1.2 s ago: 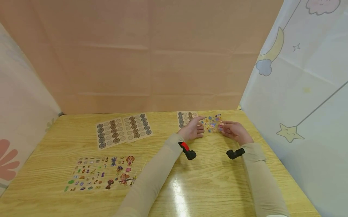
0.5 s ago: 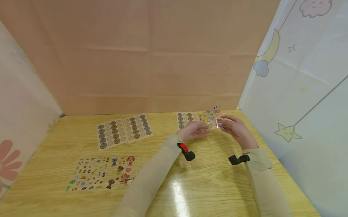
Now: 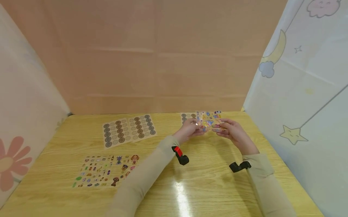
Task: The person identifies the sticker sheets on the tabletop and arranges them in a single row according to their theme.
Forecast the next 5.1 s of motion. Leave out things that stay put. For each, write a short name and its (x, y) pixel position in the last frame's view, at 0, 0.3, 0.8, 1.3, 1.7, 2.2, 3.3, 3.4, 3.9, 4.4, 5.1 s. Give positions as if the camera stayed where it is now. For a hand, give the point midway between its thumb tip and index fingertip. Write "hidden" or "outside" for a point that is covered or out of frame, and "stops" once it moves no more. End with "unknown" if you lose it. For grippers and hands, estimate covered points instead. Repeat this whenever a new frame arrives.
clear sheet of blue and orange cartoon stickers: (209, 122) (206, 125) (194, 130) (184, 135) (175, 147) (167, 161) (164, 167) stops
left hand: (205, 124) (200, 126) (187, 131) (172, 136) (164, 149) (155, 165) (149, 172) stops
right hand: (224, 122) (224, 123) (212, 128) (201, 133) (191, 142) (184, 150) (179, 161) stops

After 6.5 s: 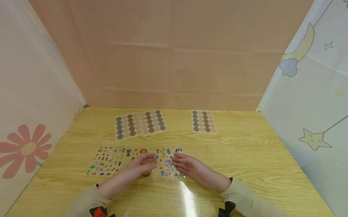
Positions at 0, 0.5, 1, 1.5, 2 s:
left hand: (157, 160) (163, 153) (176, 132) (185, 117) (189, 108)
right hand: (180, 158) (185, 150) (205, 129) (216, 119) (221, 117)

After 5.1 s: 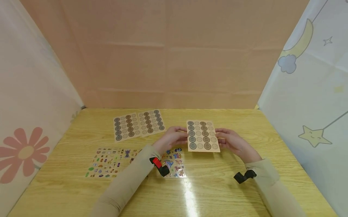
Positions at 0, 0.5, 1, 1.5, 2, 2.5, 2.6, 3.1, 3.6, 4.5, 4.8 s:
tan sheet of round stickers: (203, 136) (200, 146) (202, 154) (203, 157) (202, 157) stops
left hand: (191, 133) (187, 145) (188, 156) (188, 160) (188, 159) (187, 159) (187, 159) (187, 160) (187, 160) (184, 155) (177, 148)
right hand: (218, 133) (216, 144) (218, 151) (219, 153) (220, 152) (220, 154) (220, 153) (220, 154) (220, 154) (222, 149) (218, 144)

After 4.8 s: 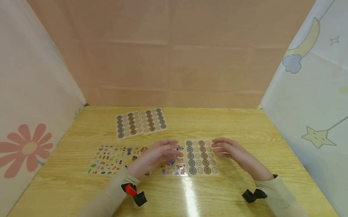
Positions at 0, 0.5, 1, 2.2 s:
left hand: (179, 147) (167, 134) (151, 122) (136, 116)
right hand: (219, 144) (205, 131) (193, 120) (177, 116)

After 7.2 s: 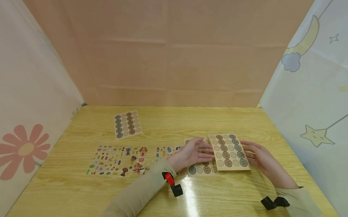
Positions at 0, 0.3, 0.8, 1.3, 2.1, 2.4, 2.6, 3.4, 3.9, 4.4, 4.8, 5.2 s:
left hand: (212, 144) (212, 143) (213, 144) (213, 145) (213, 145) (214, 145) (214, 146) (214, 146) (214, 142) (199, 134) (176, 128) (147, 121)
right hand: (246, 144) (248, 145) (250, 146) (250, 148) (249, 148) (249, 148) (249, 148) (249, 148) (248, 141) (225, 130) (206, 123) (190, 123)

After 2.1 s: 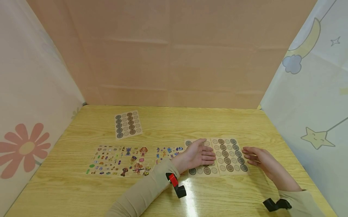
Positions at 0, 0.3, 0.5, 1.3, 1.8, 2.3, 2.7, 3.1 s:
left hand: (214, 146) (214, 146) (214, 147) (215, 147) (214, 143) (200, 135) (177, 129) (148, 121)
right hand: (250, 149) (249, 149) (249, 149) (249, 150) (248, 143) (226, 131) (206, 124) (190, 124)

